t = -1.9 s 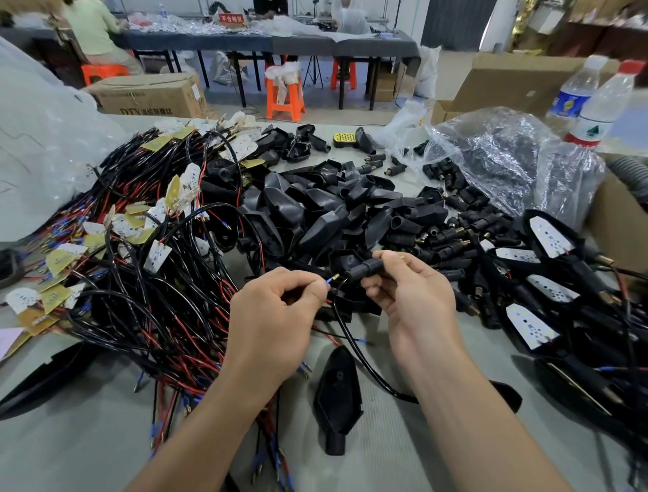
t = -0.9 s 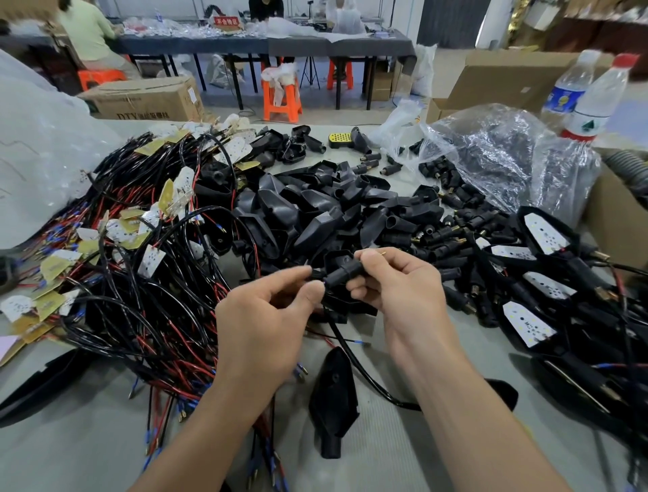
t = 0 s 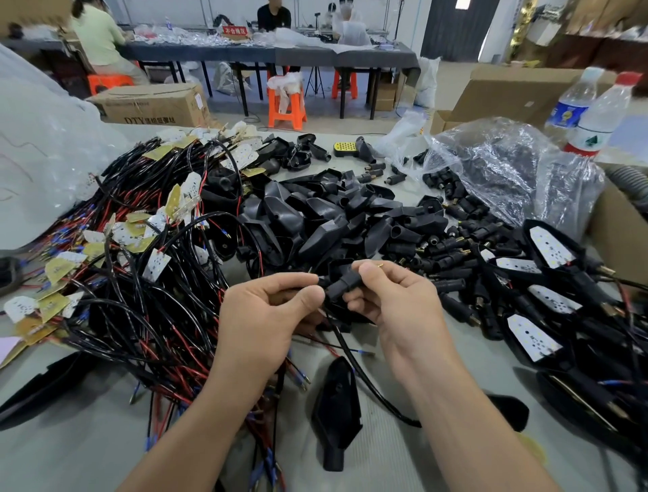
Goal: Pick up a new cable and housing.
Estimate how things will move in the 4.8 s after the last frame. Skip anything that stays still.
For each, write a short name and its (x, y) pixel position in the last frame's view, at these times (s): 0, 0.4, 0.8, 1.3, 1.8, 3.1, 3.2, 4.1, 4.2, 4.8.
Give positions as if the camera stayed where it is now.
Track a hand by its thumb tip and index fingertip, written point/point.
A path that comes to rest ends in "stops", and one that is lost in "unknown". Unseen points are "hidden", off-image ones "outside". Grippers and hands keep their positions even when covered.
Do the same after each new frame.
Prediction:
black rubber stalk with brass thread: (343, 284) (337, 294) (346, 293) (346, 284) (302, 245) (318, 274) (319, 269) (352, 285) (342, 283) (283, 260)
black plastic lamp housing: (508, 411) (508, 411) (508, 411) hidden hidden (408, 404) (408, 404) (371, 398) (372, 397) (344, 352)
black cable with white LED board: (364, 380) (360, 394) (362, 394) (371, 381) (315, 325) (315, 344) (315, 344) (361, 258) (349, 253) (307, 295)
left hand: (322, 289)/(318, 277) (323, 311)/(325, 276) (340, 304)/(343, 293) (343, 298)/(363, 315) (296, 260)/(330, 274) (322, 288)/(326, 285) (315, 284)/(328, 290) (340, 297)/(358, 311) (334, 295)/(353, 310) (300, 270)/(304, 275)
right hand: (360, 266)/(351, 271) (351, 273)/(345, 272) (353, 277)/(354, 273) (352, 226)/(352, 230) (311, 185)/(306, 193) (306, 252)/(308, 270) (319, 233)/(311, 254) (398, 196)/(386, 196) (373, 211)/(352, 224) (326, 346)/(344, 313)

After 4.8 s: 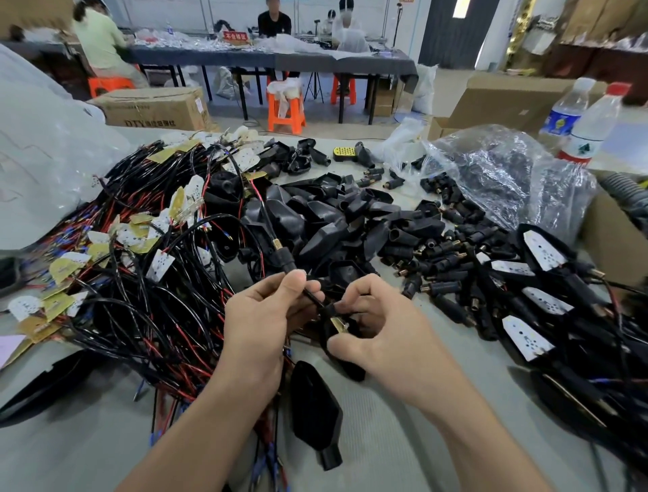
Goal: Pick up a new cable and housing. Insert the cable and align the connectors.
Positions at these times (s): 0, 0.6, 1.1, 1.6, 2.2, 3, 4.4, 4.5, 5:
black rubber stalk with brass thread: (286, 261) (277, 268) (275, 268) (277, 263) (296, 261) (314, 257) (384, 285) (381, 286) (377, 290)
black plastic lamp housing: (344, 350) (357, 321) (341, 350) (311, 372) (356, 338) (346, 337) (324, 308) stops
black cable with white LED board: (309, 295) (309, 290) (303, 299) (301, 297) (319, 283) (330, 279) (422, 275) stops
left hand: (302, 271)/(306, 276) (291, 272)/(302, 273) (283, 275)/(299, 274) (286, 270)/(306, 265) (333, 321)/(340, 288) (339, 349)/(352, 294) (317, 297)/(336, 285) stops
right hand: (326, 344)/(344, 312) (358, 301)/(360, 310) (333, 330)/(355, 347) (313, 348)/(320, 366) (347, 316)/(359, 308) (359, 297)/(361, 309) (371, 302)/(379, 275) (368, 304)/(376, 277) (365, 297)/(376, 280)

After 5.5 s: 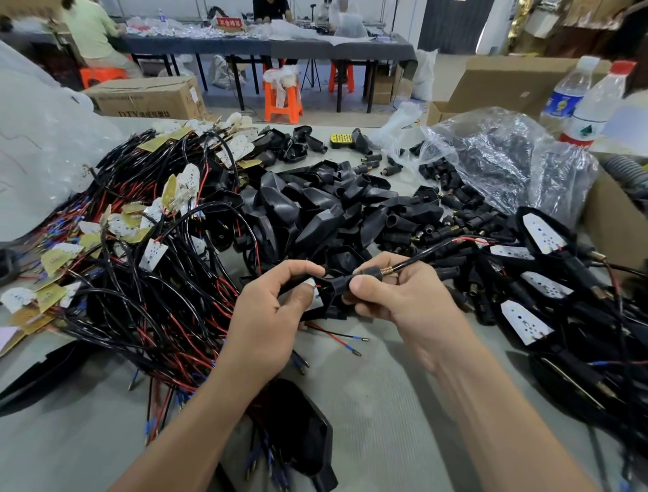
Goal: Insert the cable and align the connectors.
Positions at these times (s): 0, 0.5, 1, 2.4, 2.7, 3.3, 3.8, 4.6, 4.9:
black rubber stalk with brass thread: (364, 277) (383, 265) (367, 273) (361, 270) (358, 262) (437, 231) (629, 256) (613, 258) (613, 258)
black plastic lamp housing: (316, 294) (329, 285) (321, 285) (312, 285) (312, 283) (374, 251) (581, 222) (587, 226) (587, 226)
black cable with white LED board: (410, 261) (429, 251) (420, 258) (413, 252) (407, 240) (391, 244) (581, 220) (587, 226) (587, 226)
left hand: (309, 284)/(328, 272) (300, 282)/(323, 266) (297, 277)/(310, 266) (314, 288)/(314, 270) (319, 284)/(317, 277) (366, 250)/(392, 243) (525, 247)/(520, 222) (334, 273)/(352, 246) (242, 271)/(245, 265)
right hand: (347, 285)/(354, 282) (366, 273)/(370, 265) (375, 264)/(369, 261) (380, 269)/(381, 257) (381, 252)/(375, 262) (443, 232)/(454, 234) outside/(640, 268) (383, 299)/(367, 278) (314, 286)/(308, 264)

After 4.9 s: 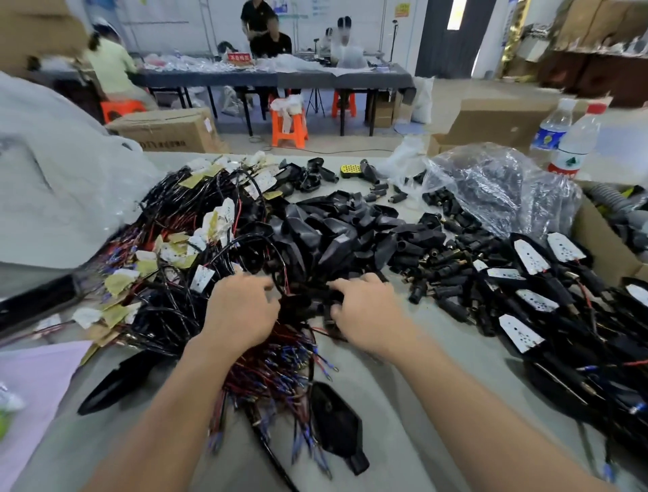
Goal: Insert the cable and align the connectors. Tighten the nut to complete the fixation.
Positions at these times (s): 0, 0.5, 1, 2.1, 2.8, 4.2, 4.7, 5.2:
black plastic lamp housing: hidden (340, 270) (310, 275) (257, 287) (331, 310) (330, 308) (330, 310) (335, 318)
black cable with white LED board: hidden hidden hidden (358, 195) (395, 239) (430, 266) (421, 264) (427, 269)
left hand: (275, 291)/(275, 286) (290, 304)/(297, 280) (282, 266)/(303, 258) (246, 253)/(274, 267) (338, 283)/(356, 290) (336, 279)/(352, 263) (351, 291)/(354, 270) (342, 281)/(363, 282)
right hand: (336, 303)/(329, 284) (360, 269)/(354, 275) (298, 301)/(304, 277) (348, 231)/(347, 245) (378, 274)/(372, 274) (376, 281)/(371, 280) (371, 283)/(368, 283) (375, 277)/(379, 274)

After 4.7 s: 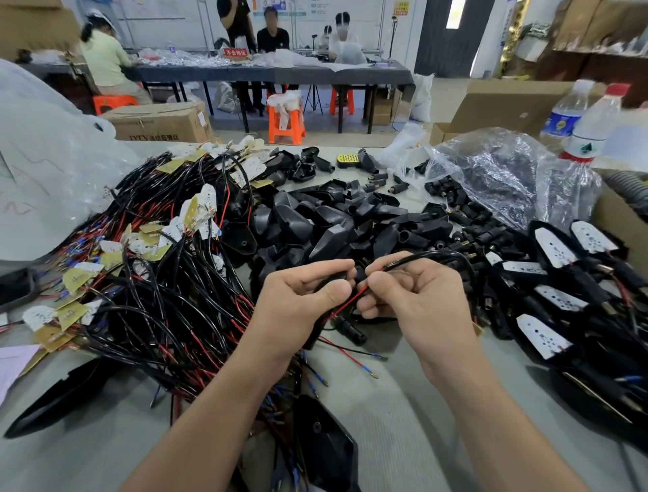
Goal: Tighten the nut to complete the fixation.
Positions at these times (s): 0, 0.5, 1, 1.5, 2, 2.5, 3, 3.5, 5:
black plastic lamp housing: (322, 309) (327, 319) (321, 312) (332, 313) (333, 317) (328, 314) (372, 295) (420, 266) (441, 272)
black cable with white LED board: (430, 255) (438, 260) (433, 255) (441, 257) (438, 255) (407, 277) (404, 253) (382, 255) (360, 270)
left hand: (347, 286)/(350, 261) (337, 274)/(361, 277) (330, 266)/(348, 264) (342, 274)/(355, 262) (343, 274)/(358, 267) (335, 267)/(356, 264) (349, 299)/(360, 270) (301, 277)/(317, 268) (263, 270)/(284, 254)
right hand: (371, 278)/(367, 277) (376, 270)/(380, 266) (375, 288)/(375, 299) (381, 275)/(378, 286) (364, 281)/(369, 281) (333, 325)/(369, 340) (365, 285)/(380, 283) (420, 266)/(416, 269) (461, 259)/(449, 261)

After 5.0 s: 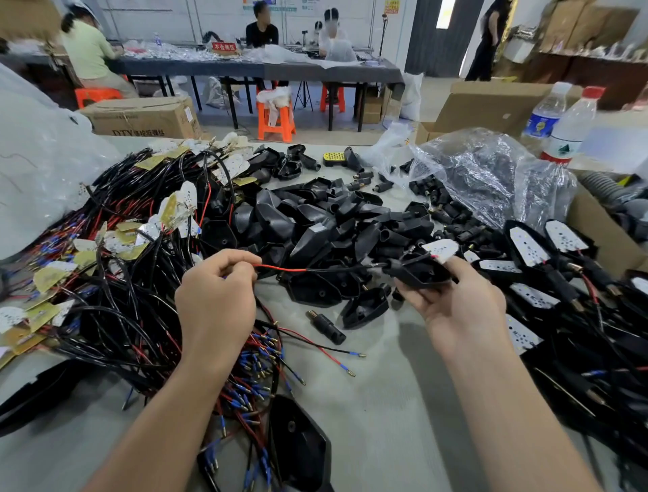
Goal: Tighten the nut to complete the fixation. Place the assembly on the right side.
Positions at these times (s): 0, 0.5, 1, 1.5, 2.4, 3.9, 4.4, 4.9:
black plastic lamp housing: (420, 271) (414, 307) (359, 309) (369, 333) (355, 295) (296, 274) (297, 277) (348, 305)
black cable with white LED board: (339, 269) (401, 389) (345, 388) (360, 407) (366, 380) (394, 320) (365, 285) (380, 229)
left hand: (241, 269)/(263, 253) (305, 297)/(338, 294) (350, 327)/(359, 287) (349, 340)/(369, 334) (360, 313)/(369, 283) (288, 267)/(299, 256) (283, 264)/(295, 252) (346, 317)/(345, 283)
right hand: (439, 258)/(427, 260) (395, 269)/(380, 259) (355, 267)/(342, 261) (349, 275)/(342, 277) (372, 256)/(353, 264) (365, 308)/(357, 286) (374, 281)/(354, 276) (396, 219)/(377, 194)

